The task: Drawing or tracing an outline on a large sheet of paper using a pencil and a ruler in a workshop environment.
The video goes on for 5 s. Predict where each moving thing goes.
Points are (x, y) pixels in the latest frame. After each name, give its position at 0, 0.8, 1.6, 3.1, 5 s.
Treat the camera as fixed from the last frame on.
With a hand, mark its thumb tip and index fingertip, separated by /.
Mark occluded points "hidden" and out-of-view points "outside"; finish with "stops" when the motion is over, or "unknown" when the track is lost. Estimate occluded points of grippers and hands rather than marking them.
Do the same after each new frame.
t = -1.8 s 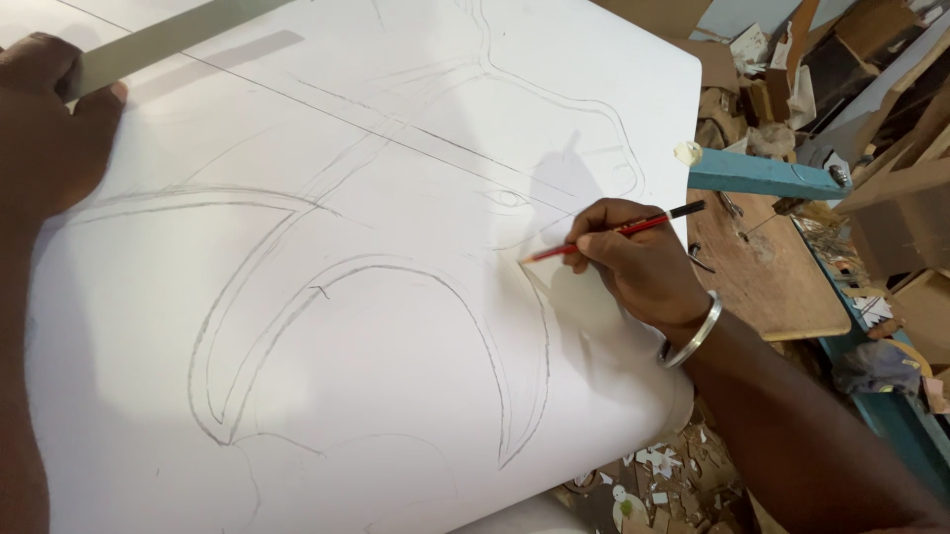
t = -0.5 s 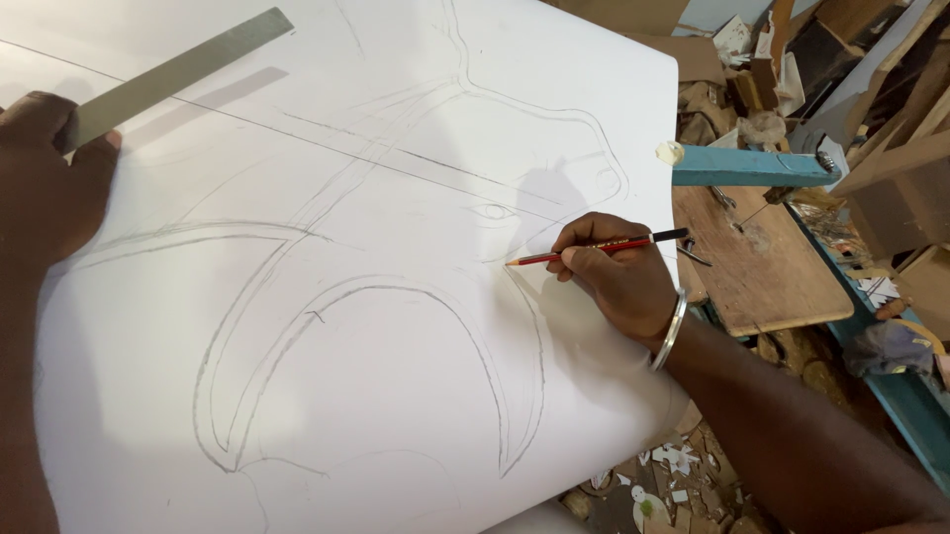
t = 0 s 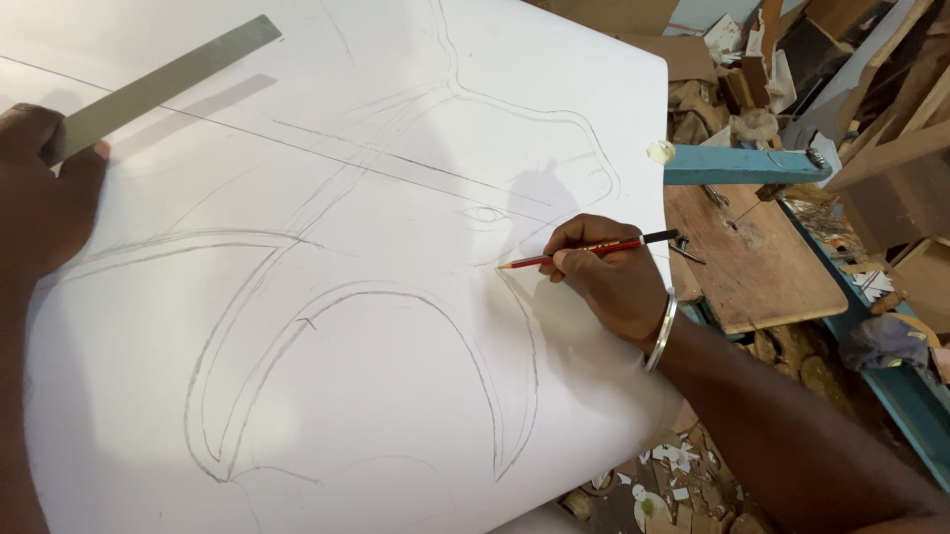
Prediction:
red and black pencil: (588, 251) (674, 297) (694, 318) (622, 378) (574, 334)
steel ruler: (145, 92) (166, 80) (356, 82) (365, 157) (313, 185)
small white eraser with red print: hidden hidden hidden (579, 391) (541, 339)
left hand: (101, 144)/(71, 164) (115, 145)/(85, 149) (294, 139)/(291, 129) (344, 175)/(340, 163) (317, 181)/(301, 184)
right hand: (565, 257)/(551, 256) (651, 293)/(634, 281) (655, 329)/(645, 291) (577, 400)/(588, 374) (534, 359)/(546, 330)

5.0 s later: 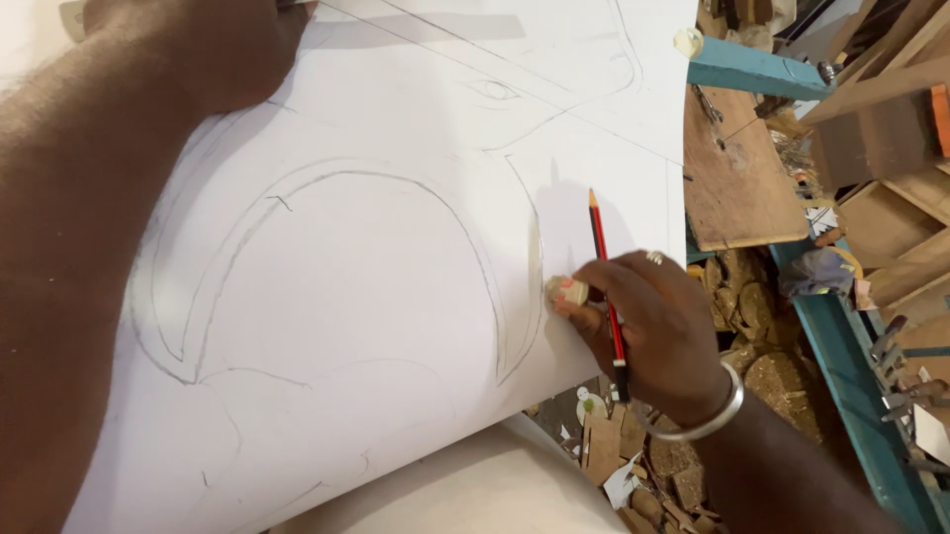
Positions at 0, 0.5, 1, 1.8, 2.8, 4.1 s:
red and black pencil: (609, 294) (606, 351) (583, 385) (605, 309) (688, 234) (769, 213)
steel ruler: (304, 4) hidden hidden outside outside outside
small white eraser with red print: (567, 291) (559, 346) (537, 373) (562, 299) (648, 214) hidden
left hand: outside outside/(274, 11) outside (312, 23)/outside (434, 8)/(420, 9) outside
right hand: (554, 311)/(574, 281) (538, 365)/(567, 337) (524, 376)/(558, 362) (548, 316)/(576, 286) (636, 239)/(660, 205) (736, 212)/(755, 183)

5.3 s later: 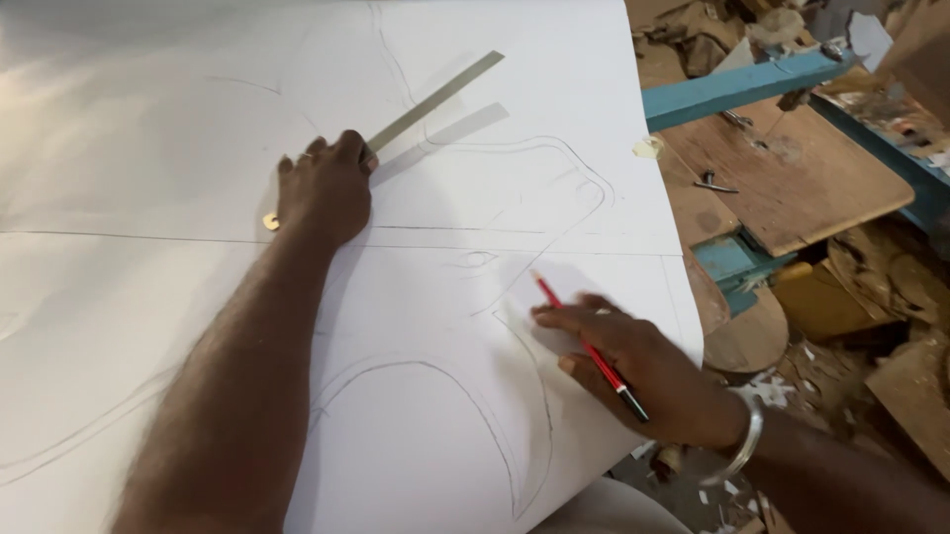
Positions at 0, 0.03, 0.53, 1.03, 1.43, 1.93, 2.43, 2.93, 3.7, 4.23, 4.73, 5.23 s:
red and black pencil: (591, 347) (591, 347) (614, 341) (602, 349) (590, 362) (605, 343) (609, 332) (608, 333) (633, 296) (636, 290) (645, 284) (634, 294)
steel ruler: (392, 132) (394, 132) (392, 142) (388, 144) (385, 145) (385, 146) (386, 148) (382, 147) (381, 154) stops
left hand: (368, 159)/(362, 164) (370, 159)/(362, 163) (377, 168)/(363, 172) (376, 166)/(361, 171) (375, 166)/(362, 169) (374, 166)/(359, 169) (375, 169)/(360, 170) (372, 169)/(357, 172) (369, 174)/(352, 174) (365, 176)/(348, 178) stops
right hand: (572, 351)/(552, 304) (567, 356)/(545, 307) (580, 332)/(565, 329) (569, 343)/(559, 337) (559, 350)/(552, 343) (569, 337)/(562, 329) (577, 328)/(571, 323) (584, 320)/(576, 314) (604, 296)/(595, 292) (608, 286)/(601, 282) (617, 282)/(607, 279) (616, 287)/(605, 285)

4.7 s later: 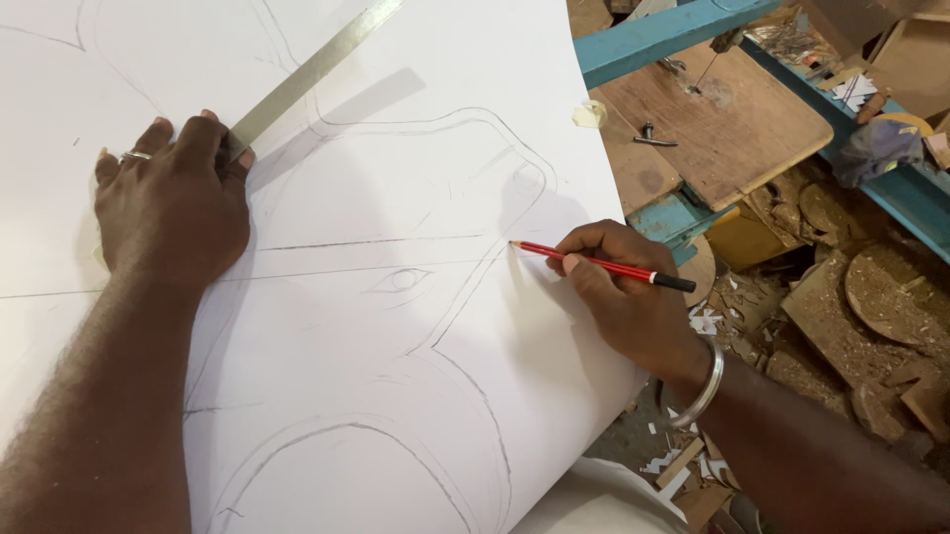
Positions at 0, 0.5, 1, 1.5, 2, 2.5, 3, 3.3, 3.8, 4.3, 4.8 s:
red and black pencil: (601, 266) (589, 278) (609, 251) (612, 247) (621, 245) (629, 234) (641, 223) (637, 221) (649, 223) (598, 299) (590, 265)
steel ruler: (255, 123) (254, 121) (250, 128) (244, 127) (243, 133) (246, 133) (250, 134) (252, 133) (255, 111) (221, 91) (217, 82)
left hand: (243, 157)/(221, 151) (239, 157)/(216, 146) (236, 163)/(210, 149) (228, 166)/(205, 152) (230, 171)/(203, 151) (231, 173)/(202, 149) (236, 171)/(209, 151) (237, 172)/(208, 148) (225, 154)/(201, 130) (197, 122)/(182, 124) (192, 118)/(179, 126)
right hand: (569, 266)/(558, 261) (568, 272)/(555, 268) (577, 252)/(567, 252) (589, 240)/(577, 239) (600, 236)/(586, 234) (608, 225)/(595, 227) (615, 217)/(602, 216) (610, 216)/(599, 215) (627, 219)/(610, 216) (568, 309)/(545, 285) (577, 264)/(552, 259)

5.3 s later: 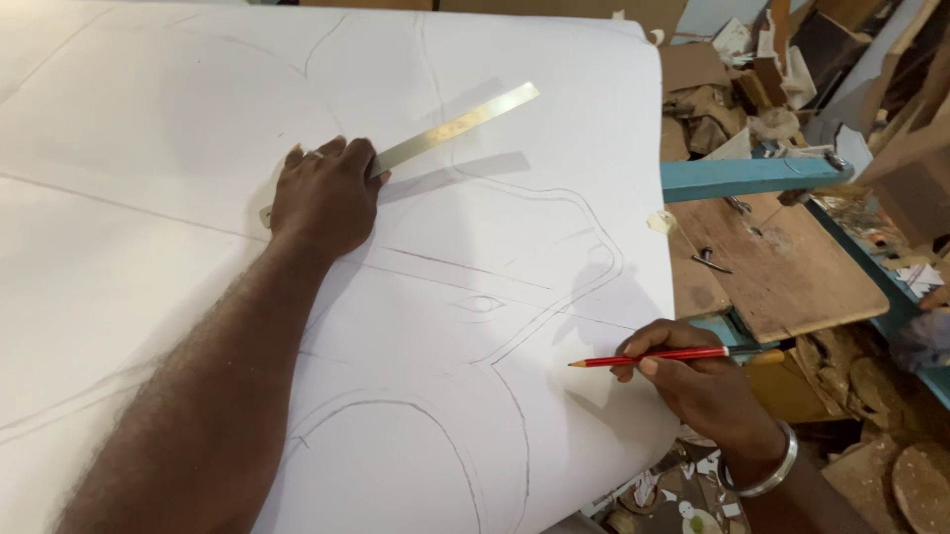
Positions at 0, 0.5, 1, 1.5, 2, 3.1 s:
red and black pencil: (665, 356) (684, 358) (698, 352) (694, 342) (684, 334) (677, 380)
steel ruler: (404, 151) (383, 146) (377, 145) (376, 142) (374, 128) (69, 345)
left hand: (381, 171)/(366, 171) (363, 167)/(349, 172) (362, 165)/(346, 167) (361, 161)/(345, 163) (354, 147)/(341, 156) (29, 421)/(18, 416)
right hand: (643, 363)/(629, 359) (667, 361)/(654, 353) (682, 356)/(662, 344) (678, 346)/(659, 336) (667, 332)/(648, 325) (653, 392)/(631, 364)

